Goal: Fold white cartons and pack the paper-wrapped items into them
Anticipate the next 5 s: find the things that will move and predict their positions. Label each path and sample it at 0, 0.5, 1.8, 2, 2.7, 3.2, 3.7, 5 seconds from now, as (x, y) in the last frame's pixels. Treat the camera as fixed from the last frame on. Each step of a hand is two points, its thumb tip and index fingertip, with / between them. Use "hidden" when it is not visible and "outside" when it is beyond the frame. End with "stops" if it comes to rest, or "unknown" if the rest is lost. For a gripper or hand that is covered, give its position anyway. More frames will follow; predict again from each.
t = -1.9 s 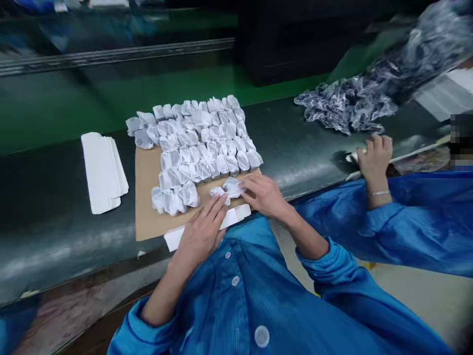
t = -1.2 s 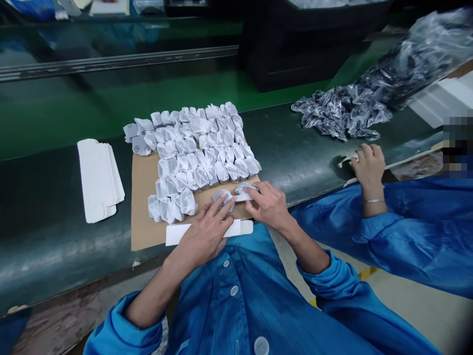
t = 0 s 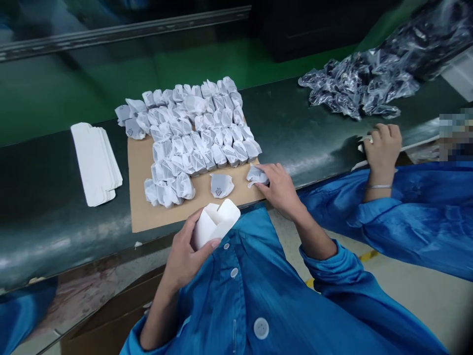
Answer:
white carton: (212, 227) (220, 259) (220, 255) (221, 255) (225, 257) (223, 263) (219, 255) (280, 154)
paper-wrapped item: (257, 177) (230, 223) (231, 245) (231, 246) (235, 245) (221, 247) (226, 244) hidden
left hand: (216, 238)/(205, 212) (226, 251)/(231, 238) (233, 251)/(225, 256) (230, 248)/(225, 260) (226, 249)/(228, 261) (221, 250)/(227, 257) (236, 261)/(230, 243) (141, 201)/(110, 185)
right hand: (259, 182)/(254, 167) (241, 229)/(225, 216) (248, 257)/(236, 251) (251, 259)/(235, 251) (254, 265)/(237, 257) (248, 257)/(231, 247) (238, 245)/(224, 236) (277, 179)/(291, 156)

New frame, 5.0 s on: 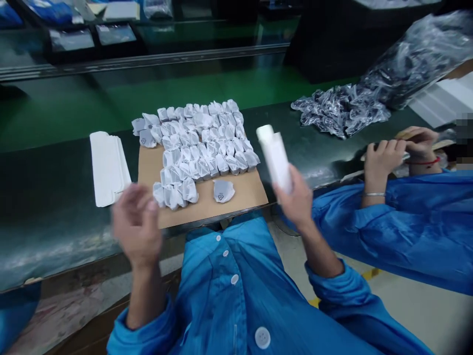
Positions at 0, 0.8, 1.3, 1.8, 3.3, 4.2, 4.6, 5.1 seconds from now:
white carton: (276, 162) (356, 145) stops
white carton: (103, 169) (61, 155) (201, 220) (223, 222) (208, 233) (209, 233) (181, 222) (208, 246)
left hand: (156, 197)/(131, 182) (89, 179)/(85, 182) (178, 222)/(176, 220) (199, 222)/(201, 217) (220, 224)/(212, 211) (219, 232)/(206, 202) (152, 218)/(130, 206) (217, 251)/(214, 241)
right hand: (275, 185)/(287, 165) (213, 214)/(208, 189) (214, 232)/(204, 200) (228, 231)/(219, 210) (212, 201)/(216, 200) (214, 225)/(203, 220) (212, 241)/(206, 227) (227, 204)/(220, 190)

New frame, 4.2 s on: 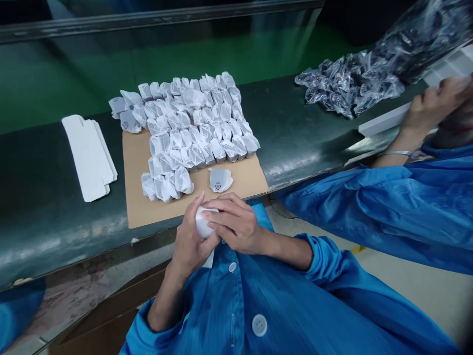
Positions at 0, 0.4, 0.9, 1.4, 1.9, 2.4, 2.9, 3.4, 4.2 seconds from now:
white carton: (206, 227) (173, 217) (205, 238) (196, 235) (180, 230) (197, 234) (213, 244) (219, 232) (393, 110)
paper-wrapped item: (220, 179) (220, 179) (220, 179) (220, 179) (215, 179) (228, 173) (222, 223) hidden hidden
left hand: (217, 226)/(200, 195) (138, 218)/(109, 206) (216, 244)/(212, 233) (190, 230)/(205, 222) (189, 224)/(187, 219) (190, 228)/(204, 223) (213, 239)/(221, 222) (216, 233)/(224, 219) (85, 165)/(72, 171)
right hand: (210, 220)/(198, 215) (210, 236)/(203, 220) (224, 196)/(216, 181) (211, 220)/(204, 212) (210, 188)/(219, 174) (236, 184)/(226, 164) (240, 227)/(222, 223) (234, 240)/(209, 227) (293, 111)/(290, 101)

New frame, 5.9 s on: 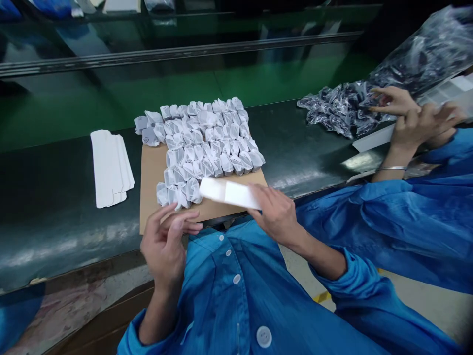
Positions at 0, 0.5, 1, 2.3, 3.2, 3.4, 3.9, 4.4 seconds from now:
white carton: (235, 194) (209, 227) (209, 241) (194, 231) (192, 227) (181, 227) (215, 201) (220, 175)
paper-wrapped item: (193, 190) (193, 190) (193, 190) (193, 190) (226, 199) (226, 201) (259, 185) (264, 191)
left hand: (189, 217)/(184, 203) (218, 218)/(202, 196) (222, 225)/(214, 210) (195, 242)/(189, 222) (198, 236)/(181, 225) (192, 233)/(170, 222) (219, 208)/(199, 191) (226, 181)/(211, 161)
right hand: (247, 203)/(245, 185) (219, 220)/(211, 206) (210, 209)/(213, 203) (196, 212)/(189, 207) (231, 206)/(225, 192) (226, 210)/(222, 192) (263, 179)/(257, 186) (265, 188)/(259, 189)

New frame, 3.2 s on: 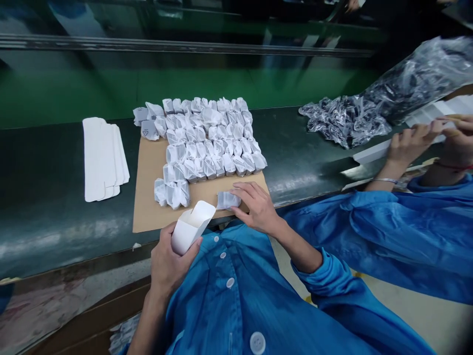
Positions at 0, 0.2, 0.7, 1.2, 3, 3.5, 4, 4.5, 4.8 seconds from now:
white carton: (190, 228) (179, 227) (214, 202) (221, 176) (211, 188) (211, 188) (221, 184) (232, 214) (228, 244)
paper-wrapped item: (228, 200) (227, 203) (263, 188) (267, 194) hidden (242, 213) (248, 203) (266, 212) (256, 262)
left hand: (196, 237)/(178, 225) (190, 234)/(166, 221) (220, 209)/(200, 191) (228, 182)/(215, 161) outside (116, 205)/(64, 158) (234, 203)/(218, 180) (238, 226)/(230, 203) (229, 240)/(236, 225)
right hand: (232, 208)/(227, 194) (226, 211)/(222, 193) (267, 183)/(260, 189) (269, 192)/(262, 193) unknown

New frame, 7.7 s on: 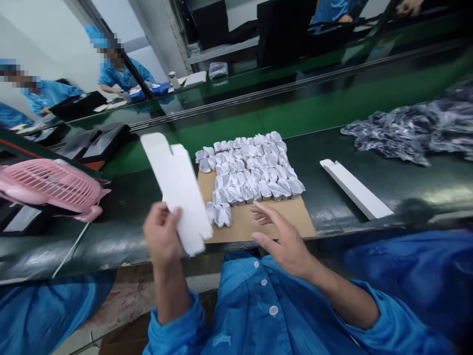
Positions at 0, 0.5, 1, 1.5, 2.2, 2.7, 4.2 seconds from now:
white carton: (178, 193) (256, 244) (260, 253) (237, 240) (238, 254) (245, 255) (218, 243)
left hand: (183, 206)/(181, 206) (236, 234)/(233, 235) (230, 243)/(231, 237) (251, 237)/(228, 216) (248, 256)/(238, 233) (252, 258)/(249, 243) (202, 236)/(186, 223)
right hand: (254, 230)/(252, 205) (266, 258)/(259, 224) (273, 251)/(266, 234) (246, 262)/(246, 229) (249, 228)/(246, 215) (256, 229)/(251, 227) (243, 269)/(234, 247)

